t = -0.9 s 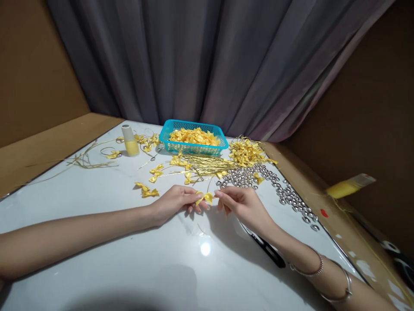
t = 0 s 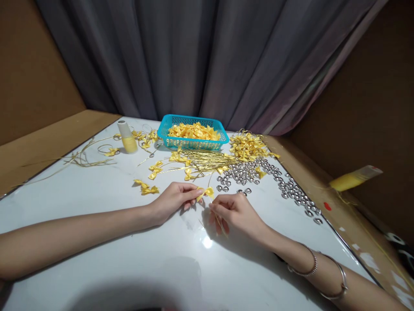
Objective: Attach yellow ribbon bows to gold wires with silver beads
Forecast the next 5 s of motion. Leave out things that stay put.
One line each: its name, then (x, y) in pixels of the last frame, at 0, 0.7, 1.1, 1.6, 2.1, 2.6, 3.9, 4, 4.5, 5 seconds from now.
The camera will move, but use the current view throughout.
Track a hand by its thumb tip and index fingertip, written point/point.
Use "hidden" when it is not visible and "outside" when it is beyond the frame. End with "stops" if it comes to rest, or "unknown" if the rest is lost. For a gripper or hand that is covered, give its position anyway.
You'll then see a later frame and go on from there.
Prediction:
yellow ribbon bow: (206, 193) (206, 192) (206, 192) (207, 193) (207, 196) (206, 194) (207, 194) (207, 193) (213, 208) (212, 203)
left hand: (206, 191)/(201, 202) (207, 191)/(201, 202) (207, 191)/(200, 203) (206, 194)/(201, 206) (205, 198)/(203, 209) (204, 196)/(203, 205) (202, 198)/(209, 199) (202, 198)/(208, 200) (209, 207)/(210, 213) (206, 201)/(210, 201)
right hand: (211, 207)/(213, 224) (211, 207)/(213, 224) (212, 208)/(214, 224) (211, 209)/(216, 222) (211, 209)/(217, 221) (209, 204)/(217, 219) (208, 206)/(218, 221) (209, 204)/(216, 220) (214, 183)/(221, 179) (212, 190)/(221, 178)

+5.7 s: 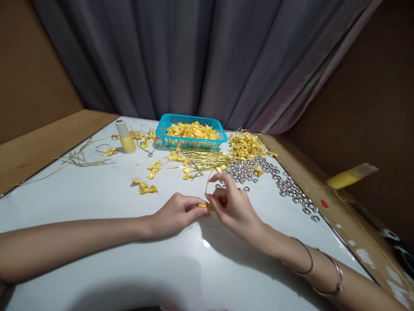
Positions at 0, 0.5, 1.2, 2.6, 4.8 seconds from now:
yellow ribbon bow: (208, 206) (208, 208) (206, 204) (209, 207) (213, 214)
left hand: (206, 209)/(208, 220) (209, 208)/(211, 218) (209, 202)/(211, 215) (212, 207)/(213, 211) unknown
right hand: (211, 197)/(208, 184) (210, 179)/(212, 180) (203, 185)/(203, 217) (247, 147)/(239, 162) (231, 187)/(231, 195)

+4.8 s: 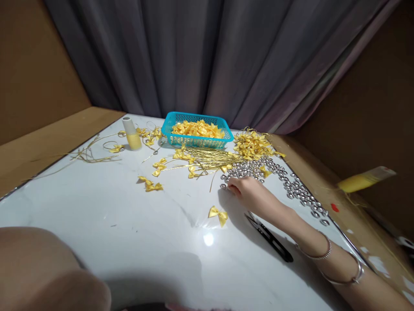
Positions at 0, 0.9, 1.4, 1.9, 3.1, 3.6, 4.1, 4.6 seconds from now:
yellow ribbon bow: (218, 214) (218, 214) (220, 211) (217, 204) (219, 202) (219, 197) (218, 195) (218, 190)
silver bead: hidden (222, 184) (223, 185) hidden (275, 173) (217, 196) (218, 205) (214, 201)
sewing needle with thread: hidden hidden hidden hidden (273, 169) (297, 206) (249, 209) (224, 193)
right hand: (237, 188)/(237, 195) (220, 190)/(223, 187) (226, 189)/(223, 191) (219, 184)/(224, 187) (279, 170)/(286, 168) (312, 209)/(323, 207) (252, 210)/(251, 211) (232, 199)/(228, 204)

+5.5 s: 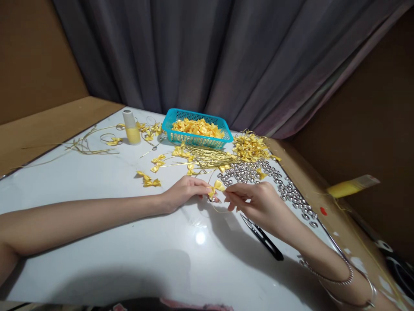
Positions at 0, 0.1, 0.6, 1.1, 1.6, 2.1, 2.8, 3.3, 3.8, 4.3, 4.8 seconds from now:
yellow ribbon bow: (215, 187) (215, 188) (213, 190) (212, 189) (212, 188) (212, 188) (212, 191) (218, 205) (219, 209) (217, 205) (214, 196)
silver bead: (212, 199) (211, 199) (209, 202) (208, 202) (208, 201) (208, 199) (207, 203) (210, 215) (212, 217) (220, 208) (216, 200)
left hand: (214, 190)/(217, 198) (215, 191)/(218, 198) (214, 194)/(215, 201) (210, 194)/(211, 200) (209, 192)/(212, 197) (210, 189)/(212, 195) (212, 192)/(214, 199) (213, 205)/(216, 210) (213, 211)/(220, 214) (213, 207)/(217, 211) (213, 198)/(214, 204)
right hand: (230, 193)/(223, 202) (229, 194)/(223, 202) (231, 197)/(227, 212) (227, 197)/(219, 204) (221, 195)/(214, 198) (219, 195)/(217, 196) (220, 182)/(223, 189) (208, 193)/(219, 206) (213, 185)/(229, 194) (239, 158)/(254, 168) (233, 178)/(239, 192)

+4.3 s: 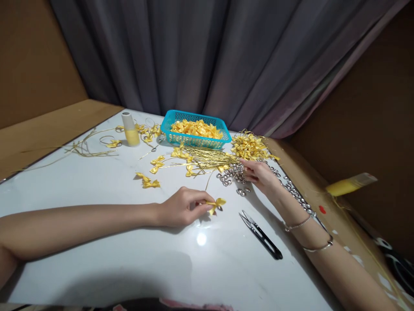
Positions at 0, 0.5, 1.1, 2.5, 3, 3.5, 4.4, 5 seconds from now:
yellow ribbon bow: (216, 205) (213, 196) (214, 198) (215, 207) (217, 207) (217, 209) (217, 211) (222, 193)
silver bead: (219, 208) (215, 200) (213, 203) (216, 213) (216, 213) (216, 215) (216, 217) (220, 198)
left hand: (212, 208)/(216, 211) (212, 199)/(213, 204) (211, 199)/(215, 204) (219, 206)/(212, 214) (220, 206)/(212, 214) (220, 207)/(212, 216) (222, 209)/(213, 218) (215, 188)/(215, 187)
right hand: (237, 158)/(253, 168) (231, 178)/(238, 192) (213, 200)/(215, 214) (225, 212)/(217, 222) (216, 223)/(219, 222) (212, 219)/(223, 223) (231, 215)/(230, 221) (222, 201)/(231, 213)

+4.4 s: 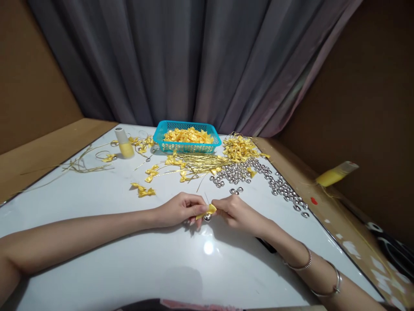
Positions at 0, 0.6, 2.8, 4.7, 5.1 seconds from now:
yellow ribbon bow: (208, 211) (211, 193) hidden (194, 199) (194, 199)
silver bead: (207, 217) (211, 199) hidden (194, 196) (194, 196)
sewing needle with thread: (206, 198) hidden (228, 228) stops
gold wire: hidden hidden hidden (183, 208) (197, 211)
left hand: (211, 208)/(204, 218) (204, 190)/(206, 189) (200, 213)/(214, 212) unknown
right hand: (222, 213)/(221, 219) (212, 201)/(222, 211) (201, 162)/(198, 166) (206, 204)/(203, 203) (212, 215)/(210, 210)

